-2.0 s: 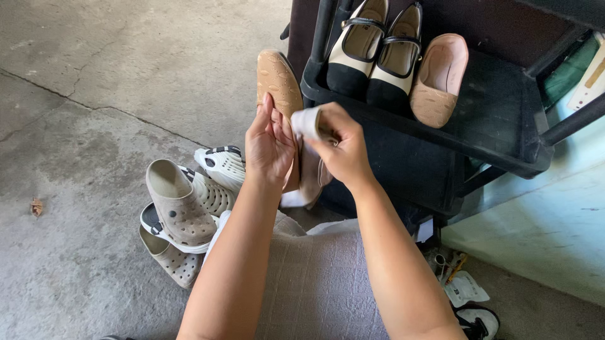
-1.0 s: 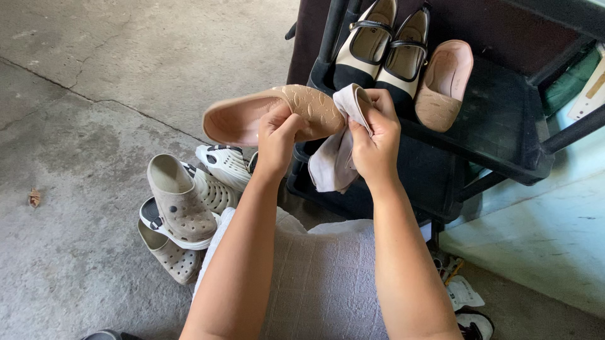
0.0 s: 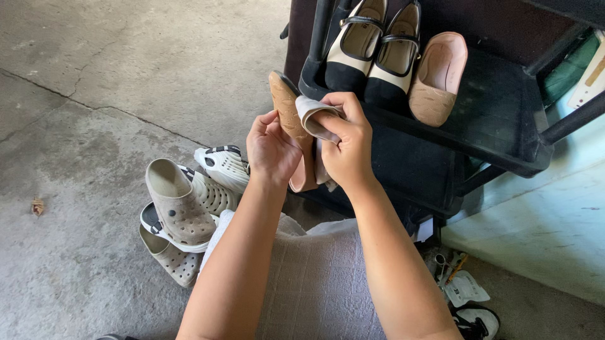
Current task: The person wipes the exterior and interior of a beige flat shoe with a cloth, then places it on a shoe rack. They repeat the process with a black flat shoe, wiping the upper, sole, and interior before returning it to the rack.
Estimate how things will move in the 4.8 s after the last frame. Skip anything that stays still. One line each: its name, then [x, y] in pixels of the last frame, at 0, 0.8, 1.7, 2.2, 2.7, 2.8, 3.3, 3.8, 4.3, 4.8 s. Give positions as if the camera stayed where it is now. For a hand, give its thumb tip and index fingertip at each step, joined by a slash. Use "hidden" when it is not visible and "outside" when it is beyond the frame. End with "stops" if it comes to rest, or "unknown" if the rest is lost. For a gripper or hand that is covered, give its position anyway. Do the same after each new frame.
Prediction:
beige flat shoe: [294, 129] [267, 120] [253, 110] [258, 114] [264, 117] [262, 115] [269, 115] [249, 123] [255, 124] [259, 123]
pale grey cloth: [316, 127] [309, 148] [297, 168] [301, 175] [292, 161] [294, 169] [291, 155] [313, 142] [317, 140] [323, 141]
left hand: [270, 114]/[289, 105] [233, 109]/[252, 97] [219, 110]/[235, 97] [225, 110]/[240, 98] [233, 113]/[248, 101] [230, 112]/[247, 100] [242, 109]/[256, 95] [292, 108]/[292, 97] [291, 104]/[296, 105] [292, 106]/[297, 100]
right hand: [323, 124]/[310, 110] [307, 137]/[297, 127] [302, 154]/[287, 144] [297, 154]/[289, 145] [296, 143]/[293, 131] [300, 154]/[293, 144] [294, 134]/[294, 124] [320, 119]/[323, 102] [331, 113]/[336, 97] [339, 111]/[345, 96]

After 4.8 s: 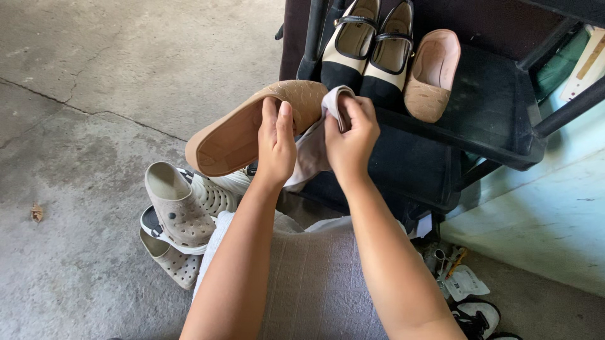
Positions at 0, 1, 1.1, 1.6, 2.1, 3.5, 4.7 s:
beige flat shoe: [253, 125] [255, 130] [257, 130] [261, 131] [261, 130] [262, 137] [261, 140]
pale grey cloth: [317, 140] [305, 146] [311, 141] [311, 140] [311, 139] [314, 144] [312, 144]
left hand: [285, 106]/[290, 101] [298, 116]/[293, 107] [299, 117]/[292, 108] [306, 118]/[297, 104] [306, 119]/[298, 117] [291, 127]/[286, 111] [296, 128]/[291, 113]
right hand: [332, 110]/[337, 95] [298, 129]/[303, 117] [314, 121]/[321, 108] [306, 126]/[313, 114] [303, 129]/[310, 119] [318, 128]/[324, 116] [313, 131]/[320, 119]

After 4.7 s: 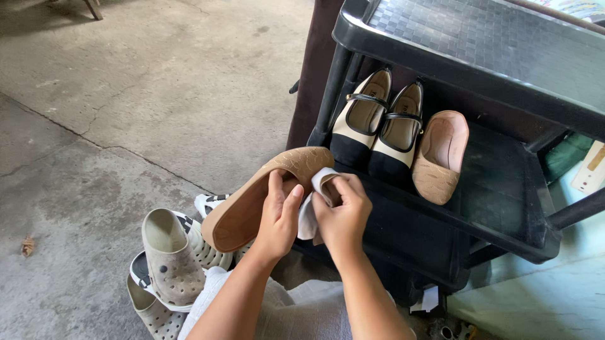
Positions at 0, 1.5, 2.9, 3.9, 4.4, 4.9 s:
beige flat shoe: [262, 195] [257, 191] [249, 189] [283, 221] stops
pale grey cloth: [314, 202] [317, 197] [340, 182] [311, 228] [327, 208] [308, 230]
left hand: [299, 187]/[295, 169] [299, 183]/[287, 172] [276, 173]/[280, 181] [287, 233]/[276, 231] [277, 236]/[272, 230] [281, 229]/[282, 223]
right hand: [317, 189]/[324, 178] [319, 189]/[326, 176] [339, 176]/[346, 167] [313, 200]/[307, 190] [325, 190]/[325, 177] [308, 206]/[305, 196]

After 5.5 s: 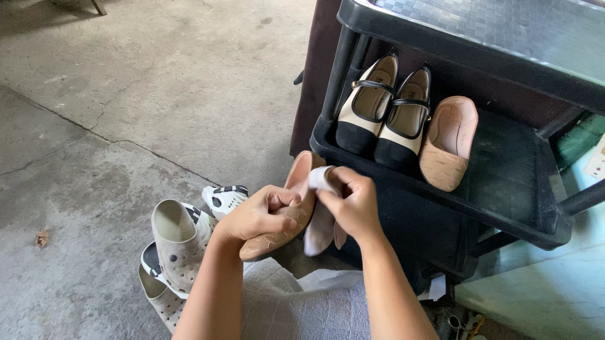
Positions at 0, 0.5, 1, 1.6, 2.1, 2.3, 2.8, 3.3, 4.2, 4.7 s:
pale grey cloth: [320, 212] [318, 218] [330, 207] [337, 198] [316, 216] [316, 218] [326, 199] [336, 193] [331, 200] [320, 214]
left hand: [291, 226]/[287, 220] [290, 231]/[278, 221] [297, 235]/[279, 226] [308, 249]/[281, 238] [298, 232]/[274, 224] [300, 231]/[276, 220] [310, 231]/[299, 223] [301, 237]/[283, 225] [301, 235]/[280, 224] [301, 229]/[275, 217]
right hand: [322, 190]/[317, 177] [321, 189]/[319, 177] [331, 184]/[327, 172] [339, 174]/[339, 162] [316, 197]/[314, 190] [314, 201]/[310, 193] [324, 182]/[325, 170] [340, 172]/[342, 161] [335, 174]/[339, 162] [320, 191]/[317, 182]

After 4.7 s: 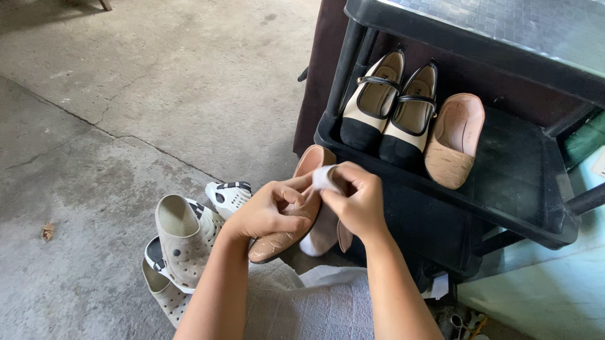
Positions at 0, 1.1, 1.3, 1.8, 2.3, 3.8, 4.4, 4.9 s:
pale grey cloth: [323, 212] [319, 221] [324, 209] [322, 214] [334, 198] [317, 221] [335, 200] [316, 226]
left hand: [304, 226]/[279, 214] [302, 222]/[290, 219] [302, 226]/[281, 217] [301, 225]/[283, 216] [302, 230]/[277, 217] [294, 221]/[283, 219] [294, 229]/[280, 226] [294, 221]/[277, 218]
right hand: [324, 189]/[321, 180] [316, 201]/[315, 195] [326, 183]/[328, 168] [322, 193]/[320, 183] [337, 175]/[341, 162] [318, 208]/[317, 201] [343, 172]/[341, 163] [316, 207]/[318, 202]

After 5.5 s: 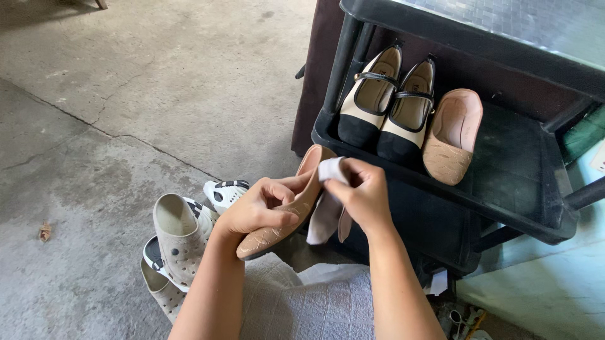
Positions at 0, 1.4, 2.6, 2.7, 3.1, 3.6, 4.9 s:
beige flat shoe: [294, 205] [291, 198] [319, 208] [323, 212] [325, 223] [323, 215] [318, 208]
pale grey cloth: [328, 202] [314, 220] [354, 199] [359, 201] [361, 237] [371, 207] [341, 223]
left hand: [292, 221]/[274, 219] [295, 214]/[281, 214] [314, 229]/[298, 220] [317, 232]/[306, 225] [322, 239]/[308, 233] [309, 238]/[297, 238] [315, 227]/[303, 221]
right hand: [329, 180]/[327, 172] [315, 203]/[311, 193] [361, 170]/[362, 164] [365, 171]/[366, 164] [363, 214]/[365, 208] [374, 185]/[380, 181] [350, 207]/[351, 202]

